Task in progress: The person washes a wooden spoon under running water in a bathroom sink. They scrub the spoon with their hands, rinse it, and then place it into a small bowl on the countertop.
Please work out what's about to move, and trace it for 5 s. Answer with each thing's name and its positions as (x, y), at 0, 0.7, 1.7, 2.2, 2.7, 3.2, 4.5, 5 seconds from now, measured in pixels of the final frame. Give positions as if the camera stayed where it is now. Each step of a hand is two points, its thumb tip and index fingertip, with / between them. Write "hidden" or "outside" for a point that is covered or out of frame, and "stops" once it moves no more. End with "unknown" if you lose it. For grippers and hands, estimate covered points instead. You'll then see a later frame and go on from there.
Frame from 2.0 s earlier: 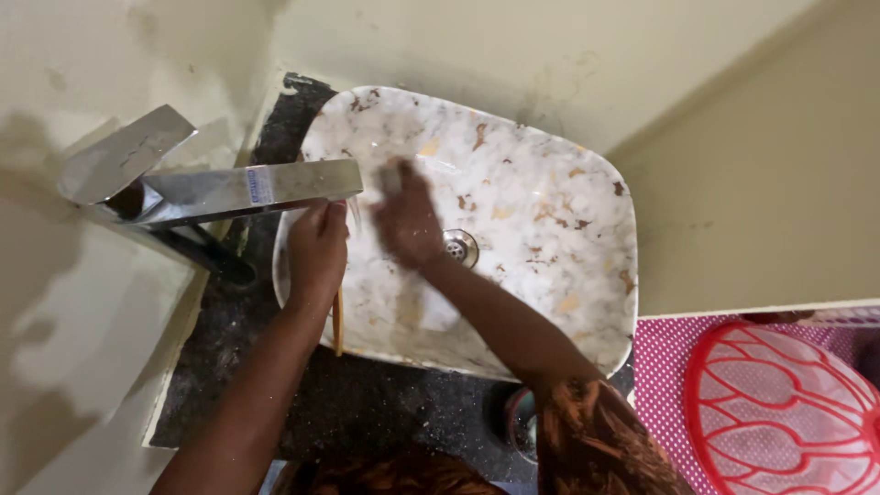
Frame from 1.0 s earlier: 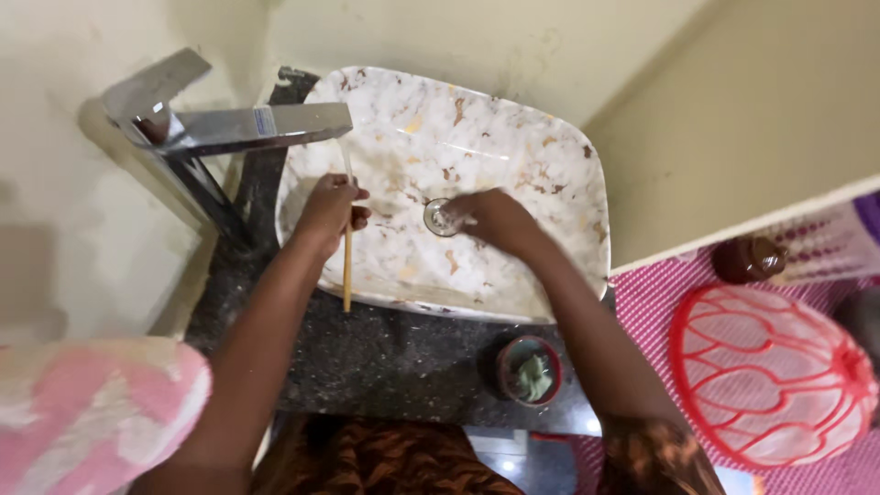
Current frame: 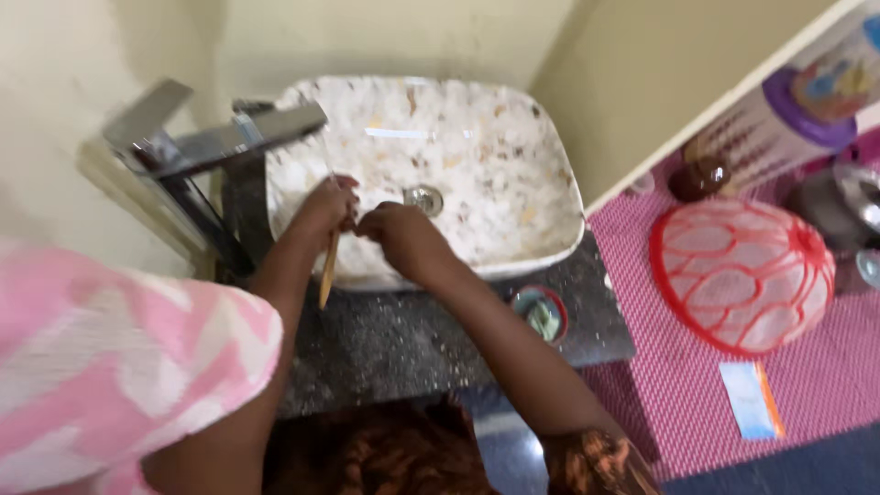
wooden-handled toothbrush: (333, 247) (325, 246) (298, 245) (315, 228) (329, 214) (341, 201) (296, 225) (286, 233)
left hand: (351, 181)/(355, 180) (351, 184)/(348, 183) (320, 171)/(319, 169) (279, 177)/(279, 177) (285, 167)/(285, 171) (340, 143)/(343, 133) (265, 133)/(285, 150) (239, 131)/(265, 160)
right hand: (367, 232)/(356, 229) (574, 243)/(597, 245) (369, 241)/(337, 265) (309, 130)/(290, 130) (299, 107)/(310, 121) (340, 164)/(331, 166) (256, 235)/(231, 227) (247, 191)/(226, 181)

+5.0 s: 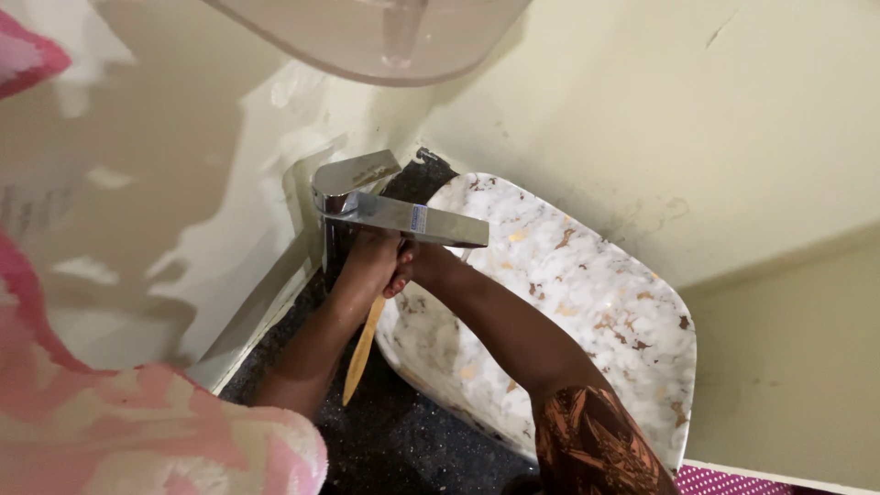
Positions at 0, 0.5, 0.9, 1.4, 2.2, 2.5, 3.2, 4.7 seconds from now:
wooden-handled toothbrush: (373, 319) (396, 318) (417, 318) (435, 311) (407, 312) (408, 316) (415, 316) (407, 325)
left hand: (396, 218)/(399, 250) (412, 246)/(416, 252) (424, 257)/(429, 260) (466, 278)/(464, 277) (405, 249)/(412, 257) (412, 259)/(411, 264) (417, 252)/(421, 264) (420, 256)/(425, 265)
right hand: (369, 252)/(360, 234) (421, 226)/(419, 212) (454, 230)/(458, 245) (453, 274)/(449, 265) (390, 205)/(390, 199) (503, 195)/(503, 197) (456, 259)/(441, 268) (440, 261)/(453, 223)

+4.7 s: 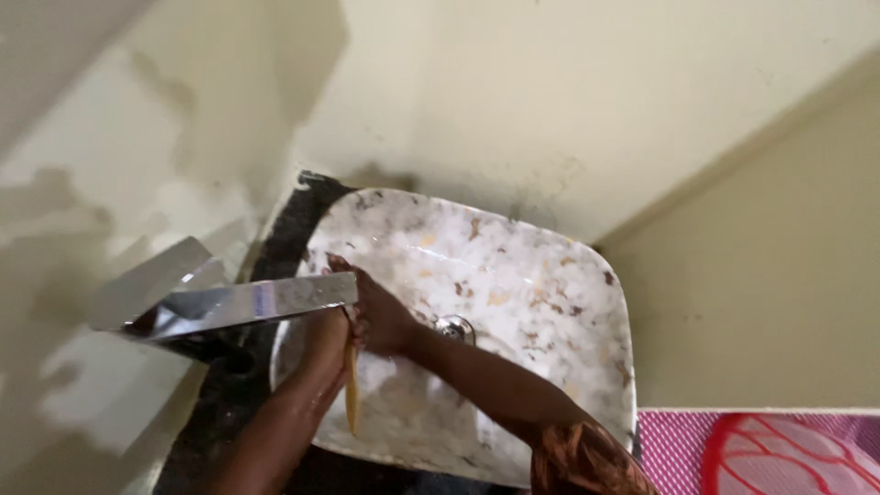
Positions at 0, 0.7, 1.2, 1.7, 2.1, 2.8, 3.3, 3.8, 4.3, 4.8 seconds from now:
wooden-handled toothbrush: (351, 371) (364, 372) (364, 379) (373, 386) (357, 384) (354, 375) (365, 374) (369, 372) (368, 347) (367, 357)
left hand: (341, 293)/(350, 300) (345, 300)/(366, 297) (346, 301)/(358, 306) (381, 286)/(364, 310) (355, 290)/(340, 316) (358, 286)/(347, 309) (376, 287)/(356, 313) (369, 286)/(363, 307) (350, 295)/(349, 298) (351, 295)/(352, 300)
right hand: (367, 288)/(365, 245) (389, 332)/(387, 323) (335, 302)/(341, 313) (342, 211)/(350, 185) (363, 182)/(383, 195) (579, 253)/(580, 260) (630, 342)/(602, 331) (616, 491)/(532, 487) (384, 258)/(356, 257) (344, 237)/(343, 265)

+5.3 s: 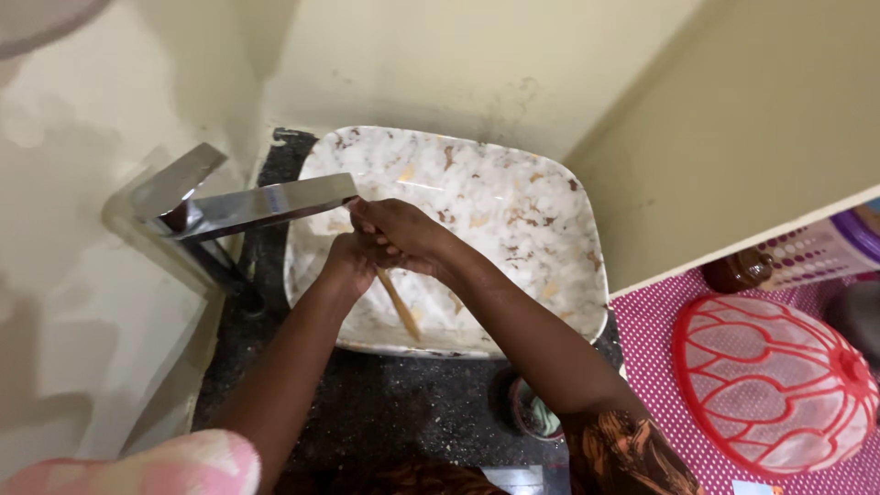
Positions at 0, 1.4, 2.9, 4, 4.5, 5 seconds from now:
wooden-handled toothbrush: (388, 285) (373, 290) (371, 272) (373, 276) (348, 283) (352, 287)
left hand: (372, 231)/(381, 230) (376, 209)/(372, 228) (339, 216)/(339, 219) (355, 224)/(356, 229) (344, 225)/(354, 222) (347, 220)/(346, 221)
right hand: (358, 201)/(379, 230) (570, 229)/(546, 226) (310, 180)/(298, 187) (549, 301)/(535, 305) (384, 239)/(373, 225) (358, 253)/(370, 210)

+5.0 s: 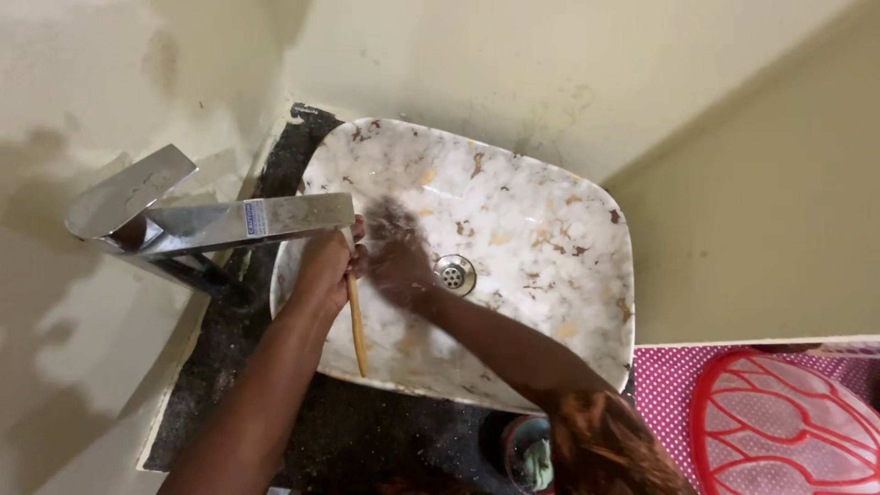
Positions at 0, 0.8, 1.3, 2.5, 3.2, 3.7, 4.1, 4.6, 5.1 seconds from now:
wooden-handled toothbrush: (353, 300) (348, 299) (355, 298) (356, 288) (357, 274) (347, 291) (358, 288) (351, 305) (351, 296)
left hand: (360, 225)/(358, 226) (359, 224)/(366, 227) (365, 229)/(370, 229) (368, 224)/(375, 227) (343, 208)/(353, 232) (355, 231)/(358, 229) (373, 221)/(388, 222) (354, 223)/(367, 193) (327, 217)/(352, 200)
right hand: (368, 258)/(387, 214) (481, 247)/(512, 209) (415, 375)/(382, 360) (469, 401)/(425, 379) (409, 292)/(399, 284) (358, 262)/(355, 257) (320, 177)/(291, 157) (233, 270)/(227, 189) (218, 295)/(146, 270)

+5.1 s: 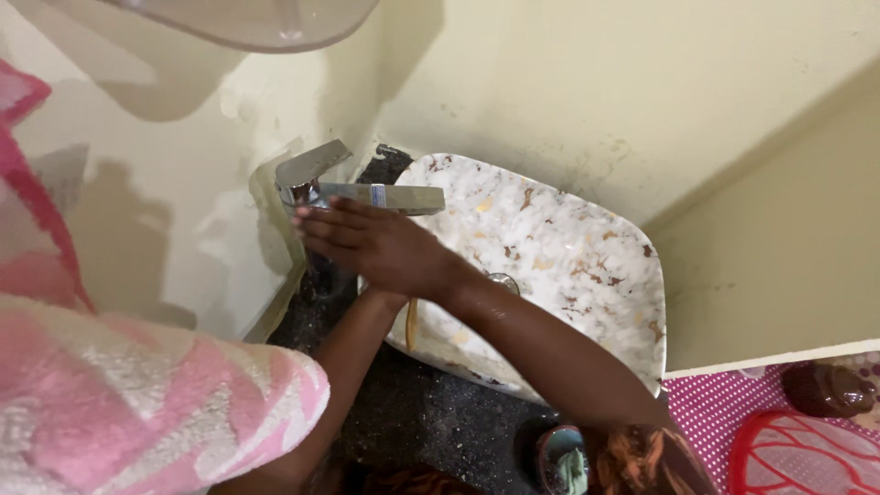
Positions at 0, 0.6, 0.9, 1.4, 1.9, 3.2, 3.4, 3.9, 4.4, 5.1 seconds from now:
wooden-handled toothbrush: (411, 302) (410, 295) (407, 295) (410, 294) (411, 295) (412, 300) (426, 291) (452, 278) (414, 276) (414, 249)
left hand: (398, 232)/(419, 221) (422, 235)/(426, 243) (420, 238)/(427, 242) (423, 241)/(427, 242) (422, 244)/(429, 241) (424, 241)/(439, 242) (431, 226)/(440, 228) (431, 211)/(440, 221) (418, 231)/(416, 245) (421, 244)/(418, 262)
right hand: (341, 259)/(301, 234) (312, 232)/(321, 186) (359, 227)/(363, 189) (439, 216)/(425, 211) (440, 210)/(435, 207) (445, 232)/(430, 224) (454, 245)/(450, 239) (456, 281)/(448, 270) (435, 242)/(425, 237) (488, 308)/(470, 305)

